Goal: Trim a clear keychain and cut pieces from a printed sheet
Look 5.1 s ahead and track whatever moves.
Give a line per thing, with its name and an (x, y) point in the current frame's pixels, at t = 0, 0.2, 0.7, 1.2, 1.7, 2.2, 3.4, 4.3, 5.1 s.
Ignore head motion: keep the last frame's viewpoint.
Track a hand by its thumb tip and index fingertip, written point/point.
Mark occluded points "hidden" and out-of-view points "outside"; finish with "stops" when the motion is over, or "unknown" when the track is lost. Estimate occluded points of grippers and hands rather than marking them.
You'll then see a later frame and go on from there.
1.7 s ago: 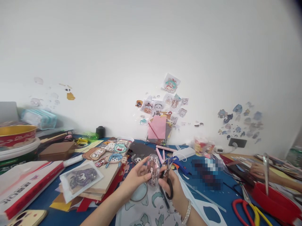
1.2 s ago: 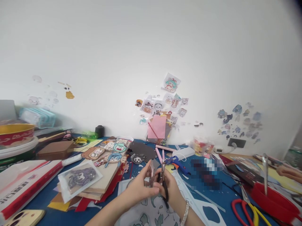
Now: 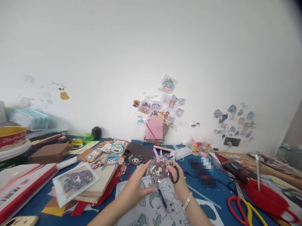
clear keychain with brown-haired cartoon character: (157, 171) (159, 176) (161, 185) (161, 170) (148, 168) (146, 172) (146, 176) (141, 181) (138, 178)
black-handled scissors: (173, 168) (174, 170) (173, 172) (176, 168) (162, 177) (162, 176) (160, 183) (157, 185) (158, 178)
left hand: (153, 189)/(151, 162) (156, 197)/(153, 162) (151, 202)/(157, 166) (154, 179)/(159, 176) (142, 162)/(143, 161) (150, 171)/(150, 173) (152, 175)/(151, 174) (150, 170)/(147, 173) (149, 171)/(145, 175)
right hand: (168, 165)/(167, 165) (168, 167)/(166, 167) (167, 171)/(165, 171) (170, 165)/(169, 166) (156, 176)/(154, 173) (153, 177)/(157, 176) (152, 187)/(155, 187) (149, 190)/(154, 190) (151, 181)/(155, 184)

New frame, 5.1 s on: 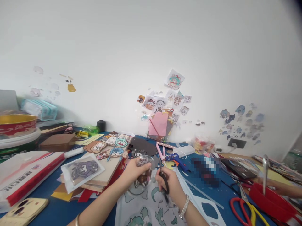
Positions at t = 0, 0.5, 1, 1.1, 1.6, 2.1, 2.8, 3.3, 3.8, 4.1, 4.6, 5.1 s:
clear keychain with brown-haired cartoon character: (142, 172) (145, 173) (148, 178) (148, 179) (147, 175) (147, 176) (147, 175) (147, 174) (147, 175) (146, 176) (147, 174) (160, 176)
black-handled scissors: (162, 174) (159, 179) (161, 178) (161, 178) (161, 180) (162, 182) (161, 182) (161, 180) (160, 181) (161, 181) (162, 177) (176, 165)
left hand: (153, 165)/(148, 169) (152, 161)/(152, 165) (155, 166)/(153, 170) (155, 167)/(153, 171) (152, 162)/(151, 166) (153, 164)/(151, 166) (153, 165)/(150, 167) (152, 164)/(150, 165) (153, 166)/(150, 168) (153, 165)/(150, 167) (151, 161)/(150, 165) (161, 178)/(163, 174)
right hand: (154, 176)/(158, 179) (152, 181)/(153, 181) (153, 180)/(153, 179) (154, 180)/(153, 179) (155, 182)/(151, 178) (154, 186)/(152, 183) (152, 184)/(153, 185) (151, 183)/(155, 185) (152, 183)/(155, 185) (152, 183)/(157, 186) (152, 181)/(154, 176) (167, 162)/(170, 162)

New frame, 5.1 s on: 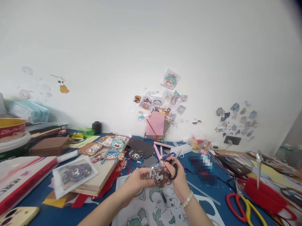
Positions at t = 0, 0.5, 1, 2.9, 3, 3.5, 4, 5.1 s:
clear keychain with brown-haired cartoon character: (157, 176) (153, 167) (151, 168) (148, 166) (148, 165) (150, 172) (145, 162) (141, 159)
black-handled scissors: (173, 164) (170, 169) (164, 173) hidden (161, 174) (168, 169) (162, 173) (165, 169)
left hand: (157, 179)/(160, 174) (154, 171)/(151, 167) (147, 161)/(152, 159) (145, 159)/(149, 159) (145, 159)/(149, 159) (153, 167)/(154, 169) (146, 162)/(149, 159) (140, 156)/(142, 152)
right hand: (163, 162)/(167, 162) (161, 167)/(160, 161) (157, 172)/(155, 166) unknown

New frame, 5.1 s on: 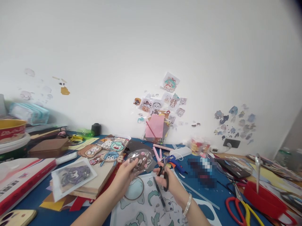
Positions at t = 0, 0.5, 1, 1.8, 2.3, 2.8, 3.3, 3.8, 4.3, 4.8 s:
clear keychain with brown-haired cartoon character: (140, 161) (147, 170) (148, 173) (152, 171) (153, 173) (142, 165) (143, 169) (148, 170) (148, 172) (149, 173)
left hand: (140, 158)/(142, 155) (146, 164)/(149, 159) (151, 171)/(152, 170) (147, 184)/(155, 173) (151, 179)/(155, 171) (147, 167)/(147, 162) (148, 168)/(148, 165) (150, 173)/(149, 170) stops
right hand: (157, 176)/(158, 163) (156, 173)/(156, 166) (154, 177)/(156, 171) (162, 174)/(159, 168) (160, 174)/(159, 167) (165, 166)/(163, 157) (163, 182)/(157, 164) (160, 184)/(154, 165) (161, 180)/(155, 175) (161, 173)/(158, 180)

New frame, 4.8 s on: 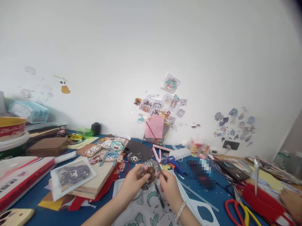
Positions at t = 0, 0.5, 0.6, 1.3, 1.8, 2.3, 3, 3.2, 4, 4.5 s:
clear keychain with brown-haired cartoon character: (148, 173) (146, 171) (146, 171) (148, 173) (148, 174) (148, 173) (148, 174) (149, 174) (144, 171) (147, 167)
left hand: (151, 173)/(149, 171) (148, 169)/(148, 165) (149, 170)/(148, 166) (152, 172)/(150, 169) (152, 174)/(150, 171) (150, 176)/(150, 172) (151, 174)/(149, 171) (151, 174)/(149, 172) (148, 169)/(146, 166) (150, 172)/(152, 165)
right hand: (160, 174)/(157, 181) (160, 181)/(153, 167) (160, 182)/(154, 165) (160, 183)/(151, 171) (161, 184)/(153, 172) (160, 182)/(154, 173) (159, 177)/(157, 180) (159, 176)/(157, 182) (163, 173)/(159, 163) (156, 170)/(159, 164)

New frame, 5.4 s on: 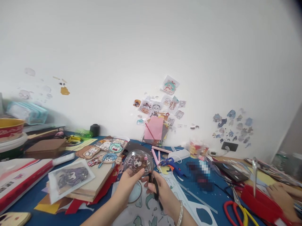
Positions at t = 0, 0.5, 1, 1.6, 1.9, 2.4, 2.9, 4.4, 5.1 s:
clear keychain with brown-haired cartoon character: (138, 163) (139, 166) (140, 168) (142, 169) (142, 169) (141, 169) (142, 169) (142, 169) (146, 167)
black-handled scissors: (152, 178) (152, 176) (154, 178) (156, 178) (157, 177) (156, 178) (157, 178) (159, 179) (164, 173)
left hand: (146, 167)/(146, 167) (147, 170)/(147, 170) (149, 171)/(149, 174) (150, 175)/(147, 181) (149, 174)/(148, 183) (148, 173)/(147, 180) (150, 175)/(149, 182) (151, 175)/(151, 183) (151, 171)/(154, 175)
right hand: (147, 183)/(146, 172) (148, 186)/(147, 168) (153, 193)/(148, 172) (157, 191)/(150, 173) (159, 188)/(152, 174) (159, 190)/(151, 173) (159, 189)/(152, 173) (156, 179)/(154, 184) (154, 173)/(155, 167)

